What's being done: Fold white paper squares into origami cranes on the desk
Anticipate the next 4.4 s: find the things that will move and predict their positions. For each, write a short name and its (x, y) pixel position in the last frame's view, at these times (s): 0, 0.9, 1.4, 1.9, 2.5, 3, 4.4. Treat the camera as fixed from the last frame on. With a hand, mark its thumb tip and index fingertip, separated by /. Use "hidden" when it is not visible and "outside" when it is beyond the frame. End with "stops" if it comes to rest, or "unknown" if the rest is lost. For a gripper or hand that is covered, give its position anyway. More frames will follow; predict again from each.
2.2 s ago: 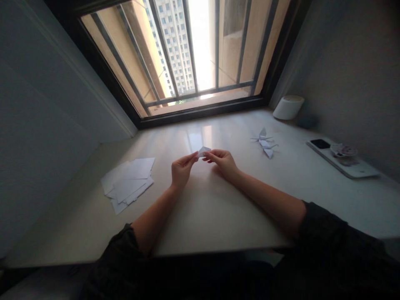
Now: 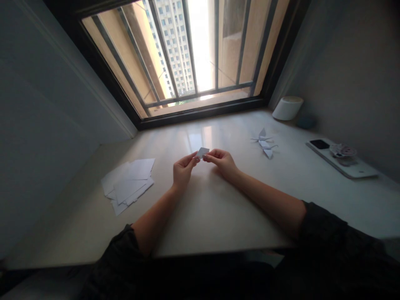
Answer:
left hand: (199, 158)/(197, 152) (198, 157)/(197, 155) (200, 159)/(199, 157) (202, 161)/(202, 163) (201, 159)/(202, 161) (202, 160)/(202, 163) (211, 155)/(210, 164)
right hand: (205, 157)/(207, 158) (204, 158)/(209, 156) (205, 156)/(210, 155) (205, 156)/(211, 155) (205, 159)/(212, 154) (205, 157)/(213, 154) (212, 152)/(215, 152)

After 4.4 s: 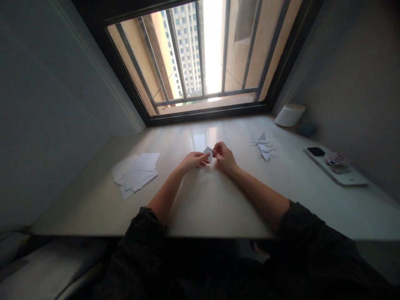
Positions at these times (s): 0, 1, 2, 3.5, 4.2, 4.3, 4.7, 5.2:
left hand: (211, 154)/(210, 162) (206, 148)/(207, 156) (205, 147)/(206, 153) (208, 148)/(209, 147) (208, 149)/(210, 149) (207, 148)/(210, 149) (207, 148)/(209, 150) (206, 148)/(208, 147)
right hand: (213, 152)/(215, 151) (210, 151)/(211, 157) (209, 150)/(211, 156) (209, 153)/(210, 149) (211, 151)/(211, 145) (210, 152)/(210, 146) (217, 148)/(215, 141) (211, 151)/(211, 149)

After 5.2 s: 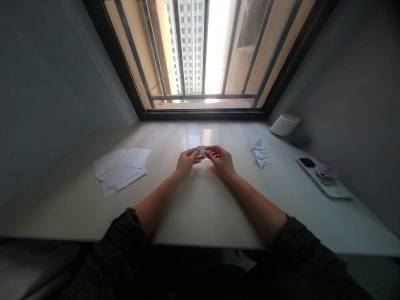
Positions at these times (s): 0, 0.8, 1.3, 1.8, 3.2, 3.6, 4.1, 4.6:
partly folded white origami paper: (202, 151) (202, 149) (201, 150) (201, 148) (208, 159) (206, 160) (201, 152) (201, 151)
left hand: (202, 149)/(203, 148) (198, 147)/(196, 142) (204, 152)/(199, 141) (205, 153)/(201, 143) (209, 154)/(209, 158) (212, 159)/(209, 159) (204, 152)/(202, 147) (204, 152)/(201, 145)

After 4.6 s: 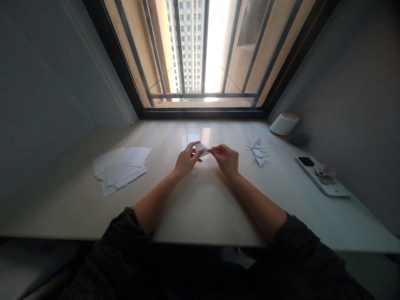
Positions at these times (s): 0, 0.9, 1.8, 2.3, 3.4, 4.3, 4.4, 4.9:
left hand: (204, 151)/(201, 143) (201, 150)/(199, 141) (202, 153)/(200, 143) (201, 151)/(199, 144) (196, 144)/(200, 146) (197, 149)/(200, 146) (198, 149)/(201, 146) (201, 148)/(203, 145)
right hand: (210, 149)/(211, 150) (209, 150)/(210, 145) (206, 152)/(207, 146) (206, 153)/(205, 146) (205, 154)/(200, 145) (205, 152)/(204, 148) stops

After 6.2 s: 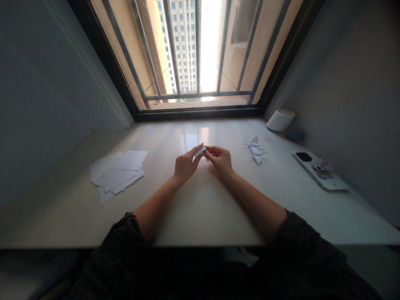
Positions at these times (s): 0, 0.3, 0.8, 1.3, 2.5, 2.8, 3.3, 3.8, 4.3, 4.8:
left hand: (205, 155)/(203, 145) (205, 155)/(204, 146) (204, 154)/(202, 148) (201, 151)/(200, 147) (205, 154)/(206, 155) (204, 154)/(205, 154) (204, 155)/(205, 155) (203, 154)/(202, 154) stops

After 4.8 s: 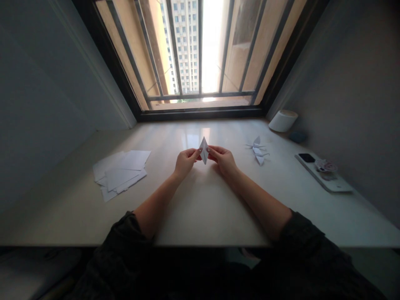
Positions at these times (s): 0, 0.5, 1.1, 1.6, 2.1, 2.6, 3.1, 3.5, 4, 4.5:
partly folded white origami paper: (204, 151) (204, 152) (204, 156) (201, 153) (198, 152) (197, 152) stops
left hand: (202, 149)/(203, 155) (203, 150)/(202, 154) (204, 152)/(203, 156) (202, 150)/(202, 154) (200, 148)/(201, 151) (200, 148)/(201, 152) (197, 145)/(198, 147) (177, 135)/(179, 139) (196, 145)/(198, 149) (193, 143)/(195, 147)
right hand: (208, 149)/(207, 147) (208, 150)/(207, 148) (205, 152)/(204, 149) (204, 153)/(204, 159) (200, 158)/(201, 160) (200, 159)/(201, 161) (200, 158)/(200, 161) (199, 161)/(200, 164) stops

